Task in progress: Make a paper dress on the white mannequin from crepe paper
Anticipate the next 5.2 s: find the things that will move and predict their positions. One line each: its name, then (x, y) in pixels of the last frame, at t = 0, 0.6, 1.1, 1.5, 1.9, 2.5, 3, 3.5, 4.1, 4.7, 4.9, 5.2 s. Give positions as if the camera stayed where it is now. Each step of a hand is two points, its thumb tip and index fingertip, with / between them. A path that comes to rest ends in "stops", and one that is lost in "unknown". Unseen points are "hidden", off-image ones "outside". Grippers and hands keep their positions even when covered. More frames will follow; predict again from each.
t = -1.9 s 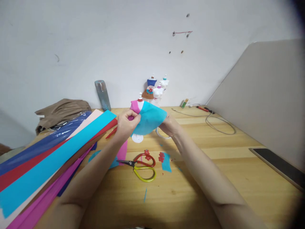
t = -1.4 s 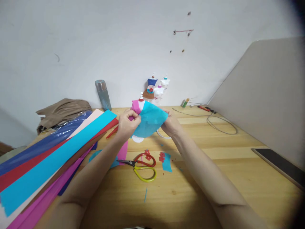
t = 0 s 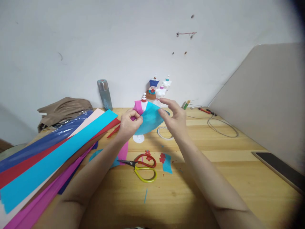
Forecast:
light blue crepe paper piece: (151, 118) (150, 123) (149, 124) (146, 127) (146, 127) (146, 125) (147, 124) (146, 123) (146, 124) (147, 125) (146, 124) (149, 121)
left hand: (140, 118)/(138, 122) (140, 118)/(139, 122) (141, 117)/(138, 123) (130, 108)/(131, 109) (140, 111)/(141, 116) (143, 118)/(144, 116) (144, 117)/(147, 113) (144, 117)/(147, 113) (145, 116)/(146, 114) (144, 113)/(145, 116) stops
right hand: (158, 108)/(158, 102) (143, 115)/(139, 98) (143, 113)/(138, 93) (142, 113)/(137, 94) (141, 114)/(135, 94) (142, 113)/(135, 94) (145, 111)/(141, 102) (148, 105)/(144, 107) (143, 105)/(145, 110) (143, 106)/(143, 110) (144, 106)/(143, 109) (156, 106)/(154, 103)

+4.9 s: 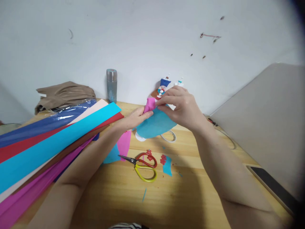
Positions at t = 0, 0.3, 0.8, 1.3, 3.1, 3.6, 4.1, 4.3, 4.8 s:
light blue crepe paper piece: (156, 123) (158, 121) (158, 120) (148, 107) (171, 122) (169, 123) (161, 122) (161, 122) (159, 123)
white mannequin with red collar and pink paper: (152, 107) (153, 108) (151, 108) (137, 104) hidden hidden (155, 127) stops
left hand: (154, 112)/(153, 115) (155, 112)/(153, 114) (153, 112)/(152, 113) (138, 90)/(144, 95) unknown
right hand: (157, 104)/(156, 107) (171, 106)/(168, 103) (178, 109)/(170, 103) (178, 117)/(185, 100) (184, 123)/(179, 122) (182, 122)/(174, 116) (175, 128)/(169, 121) (182, 128)/(170, 126) (171, 121)/(172, 126)

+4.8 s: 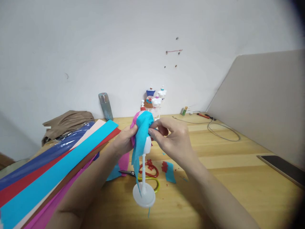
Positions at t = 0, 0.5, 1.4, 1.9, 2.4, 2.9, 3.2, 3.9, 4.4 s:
light blue crepe paper piece: (142, 132) (144, 135) (145, 140) (142, 135) (138, 128) (145, 138) (147, 141) (147, 139) (145, 136)
white mannequin with red collar and pink paper: (142, 137) (141, 133) (141, 131) (138, 129) (138, 132) (140, 130) (141, 130) (139, 128) (136, 125)
left hand: (139, 122)/(146, 127) (139, 126)/(148, 127) (140, 125)/(146, 126) (138, 121)/(143, 124) (139, 119)/(138, 126) (140, 126)/(147, 125) (141, 128)/(143, 132) (139, 125)/(140, 126) (137, 119)/(142, 123)
right hand: (151, 128)/(152, 132) (153, 129)/(158, 129) (153, 131)/(157, 137) (149, 131)/(147, 134) (148, 130)/(149, 138) (152, 126)/(154, 127) (155, 126)/(158, 134) (153, 125)/(150, 132) (153, 127)/(145, 124)

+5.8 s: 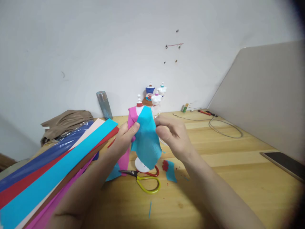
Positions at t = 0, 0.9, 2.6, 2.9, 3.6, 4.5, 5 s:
light blue crepe paper piece: (147, 137) (150, 136) (147, 136) (146, 136) (147, 135) (152, 134) (154, 140)
white mannequin with red collar and pink paper: (138, 125) (142, 124) hidden (137, 122) (141, 122) (146, 125) (148, 127)
right hand: (152, 125)/(152, 135) (154, 122)/(161, 135) (148, 123)/(149, 126) (142, 129)/(147, 131) (157, 117)/(155, 125) (161, 120)/(161, 127) (160, 119)/(155, 122)

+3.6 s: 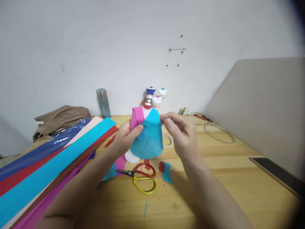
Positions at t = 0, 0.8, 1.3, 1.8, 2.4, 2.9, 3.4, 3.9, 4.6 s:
light blue crepe paper piece: (149, 135) (153, 135) (155, 141) (151, 139) (146, 137) (153, 134) (155, 136) (154, 136) (149, 134)
white mannequin with red collar and pink paper: (142, 122) (148, 125) (149, 128) (144, 124) (135, 122) (145, 124) (147, 124) (146, 124) (140, 121)
left hand: (146, 124)/(143, 129) (146, 129)/(145, 131) (150, 132)/(150, 133) (147, 127)/(146, 130) (136, 119)/(138, 120) (146, 127)/(144, 130) (146, 130)/(144, 132) (146, 128)/(145, 131) (142, 123)/(142, 126)
right hand: (161, 118)/(158, 126) (163, 121)/(164, 128) (163, 120)/(158, 123) (165, 116)/(161, 118) (155, 127)/(154, 134) (162, 122)/(166, 133) (163, 121)/(163, 128) (163, 121)/(162, 126) (151, 124)/(155, 129)

